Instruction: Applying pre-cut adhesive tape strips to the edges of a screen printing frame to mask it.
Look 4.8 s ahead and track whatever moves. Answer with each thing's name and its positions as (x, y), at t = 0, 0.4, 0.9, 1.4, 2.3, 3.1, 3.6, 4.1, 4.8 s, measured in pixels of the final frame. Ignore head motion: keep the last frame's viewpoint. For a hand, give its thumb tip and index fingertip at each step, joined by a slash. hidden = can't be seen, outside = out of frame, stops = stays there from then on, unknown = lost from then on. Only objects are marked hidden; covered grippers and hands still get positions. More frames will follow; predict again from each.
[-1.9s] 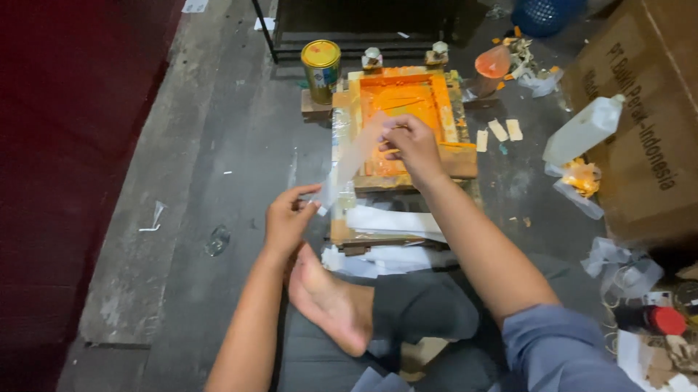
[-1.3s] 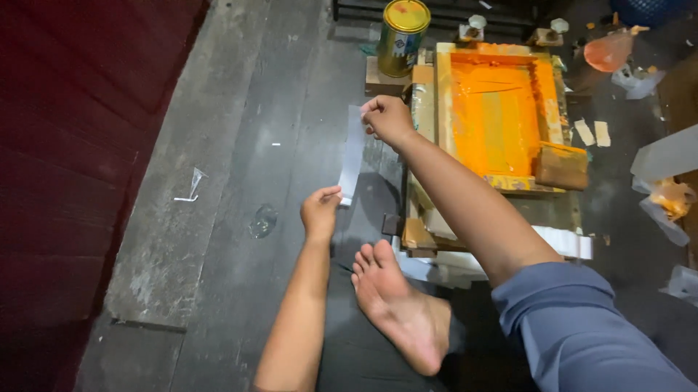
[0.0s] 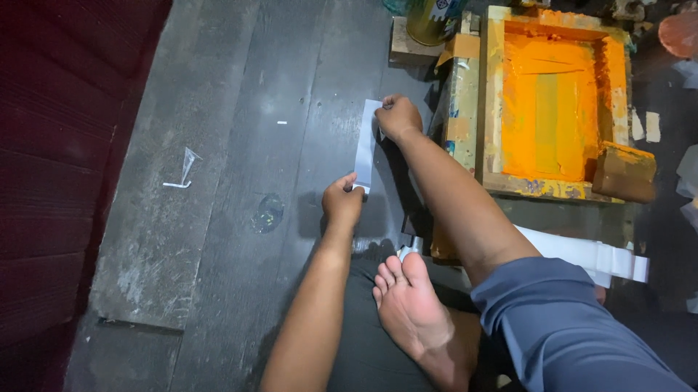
translucent white strip: hidden hidden hidden hidden (557, 240) (582, 196) (660, 194) (594, 183) (591, 170)
left hand: (359, 191)/(353, 175) (359, 191)/(354, 175) (359, 182)/(353, 177) (465, 175)/(460, 152) (510, 235)/(510, 217) (538, 216)/(531, 209) (614, 199)/(592, 173) (576, 146)/(563, 139) (513, 191)/(503, 175)
right hand: (382, 111)/(386, 106) (382, 109)/(387, 102) (379, 104)/(377, 92) (570, 130)/(571, 101) (602, 259)/(597, 233) (620, 208)/(618, 201) (668, 168)/(658, 161) (605, 198)/(593, 178) (667, 163)/(662, 142)

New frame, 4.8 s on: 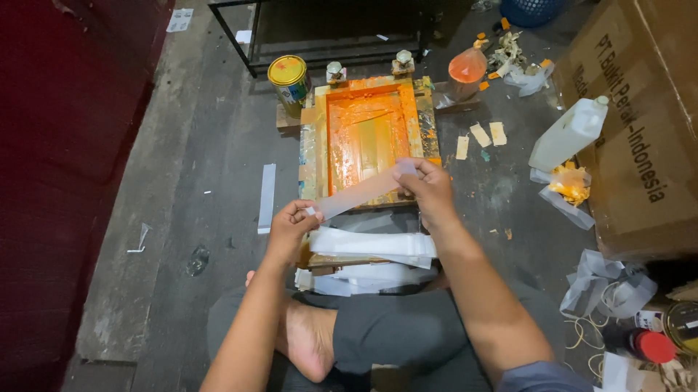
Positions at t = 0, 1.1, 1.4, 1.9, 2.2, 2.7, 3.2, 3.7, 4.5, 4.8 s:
translucent white strip: (363, 191) (369, 190) (370, 191) (371, 194) (376, 191) (374, 187) (377, 192) (372, 191) (369, 194) (347, 196)
left hand: (320, 217)/(315, 207) (331, 222)/(325, 218) (330, 223)/(326, 218) (325, 221)/(327, 217) (324, 222)/(327, 212) (327, 221)/(322, 208) (329, 225)/(325, 212) (327, 223)/(323, 211) (322, 222)/(319, 206) (314, 221)/(311, 204)
right hand: (398, 176)/(399, 161) (383, 182)/(388, 181) (411, 167)/(412, 168) (407, 170)/(414, 153) (406, 176)/(419, 149) (385, 185)/(391, 173) (366, 202)/(368, 196) (408, 171)/(409, 165) (420, 170)/(407, 156) (414, 202)/(403, 167)

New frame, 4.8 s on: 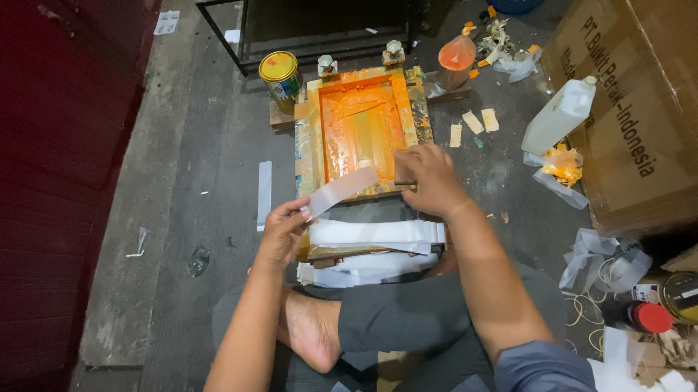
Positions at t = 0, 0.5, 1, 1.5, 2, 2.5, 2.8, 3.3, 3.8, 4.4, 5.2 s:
translucent white strip: (341, 188) (336, 195) (330, 221) (335, 188) (358, 156) (363, 150) (362, 149) (365, 148) (365, 151) (367, 150) (369, 168)
wooden screen printing frame with orange ink: (363, 132) (360, 132) (358, 129) (344, 85) (347, 83) (346, 84) (346, 85) (349, 83) (349, 84) (350, 85) (357, 103)
wooden squeegee: (412, 166) (410, 168) (407, 152) (400, 66) (406, 55) (404, 57) (403, 57) (409, 55) (411, 56) (413, 58) (417, 97)
left hand: (310, 214)/(306, 198) (297, 216)/(296, 200) (294, 224)/(297, 209) (307, 216)/(309, 201) (352, 204)/(350, 189) (365, 191)/(359, 183) (365, 189)/(357, 182) (366, 189)/(357, 181) (371, 202)/(366, 183) (372, 205)/(372, 190) (332, 196)/(316, 183)
right hand: (407, 192)/(395, 157) (400, 198)/(396, 169) (400, 183)/(396, 158) (389, 102)/(401, 87) (392, 102)/(396, 92) (395, 102)/(396, 91) (395, 103)/(396, 92) (396, 101)/(398, 89) (397, 102)/(400, 91) (397, 102)/(399, 92) (403, 143)/(402, 109)

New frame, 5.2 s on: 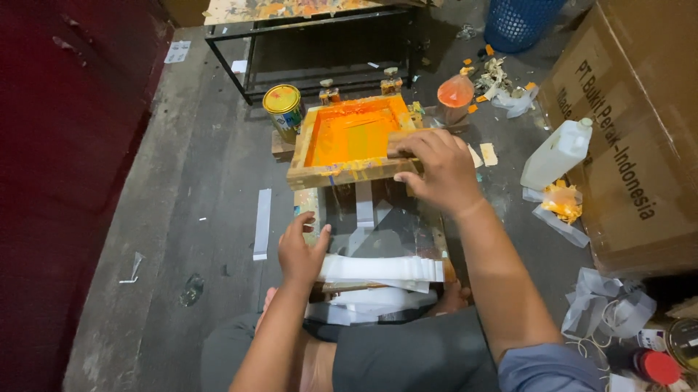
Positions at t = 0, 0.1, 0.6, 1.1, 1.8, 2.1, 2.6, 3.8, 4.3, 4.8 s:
wooden screen printing frame with orange ink: (354, 139) (357, 143) (364, 154) (360, 163) stops
wooden squeegee: (409, 146) (410, 154) (412, 183) (408, 197) (411, 196) (409, 191) (371, 170) (364, 181) (364, 168) (370, 205)
right hand: (399, 180)/(398, 148) (403, 188)/(400, 154) (403, 213)/(398, 178) (402, 222)/(393, 188) (401, 221)/(395, 187) (401, 202)/(396, 185) (361, 162)/(352, 153) (358, 180)/(356, 179) (355, 169)/(349, 162) (365, 203)/(359, 208)

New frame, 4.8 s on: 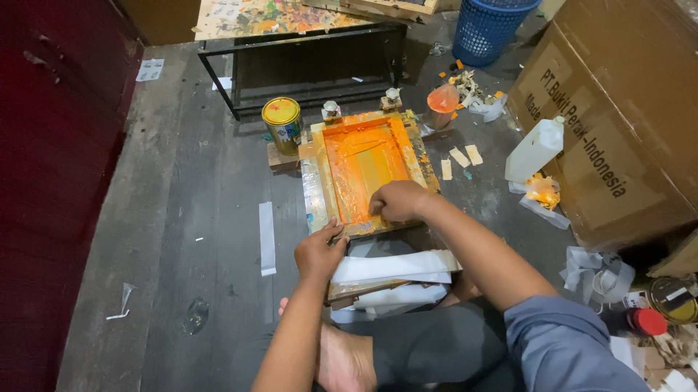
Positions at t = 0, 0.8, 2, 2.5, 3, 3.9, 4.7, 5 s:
wooden squeegee: (389, 211) (380, 195) (388, 213) (370, 163) (383, 206) (374, 184) (371, 172) (385, 218)
right hand: (385, 209)/(378, 215) (378, 202)/(373, 198) (384, 224)/(383, 218) (362, 166)/(358, 160) (377, 207)/(374, 203) (363, 187)/(362, 183) (363, 188)/(362, 177) (379, 225)/(371, 219)

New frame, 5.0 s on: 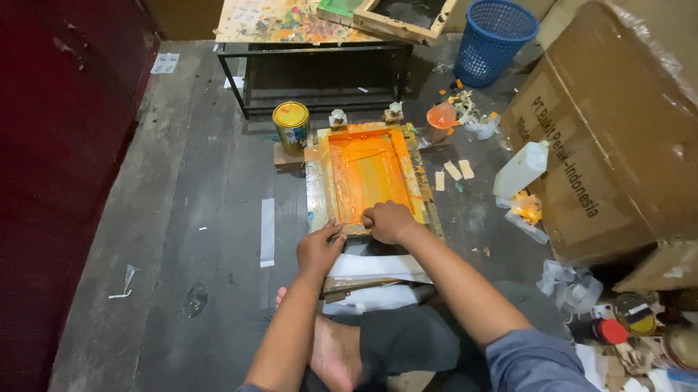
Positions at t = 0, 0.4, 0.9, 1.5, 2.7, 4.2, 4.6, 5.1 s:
wooden squeegee: (383, 222) (380, 220) (384, 223) (377, 171) (370, 180) (417, 198) (417, 204) (418, 208)
right hand: (378, 228)/(369, 222) (374, 225)/(367, 220) (380, 231)/(372, 221) (368, 175)/(364, 167) (363, 198)/(360, 180) (420, 204)/(404, 188) (417, 217)/(402, 202) (412, 233)/(400, 205)

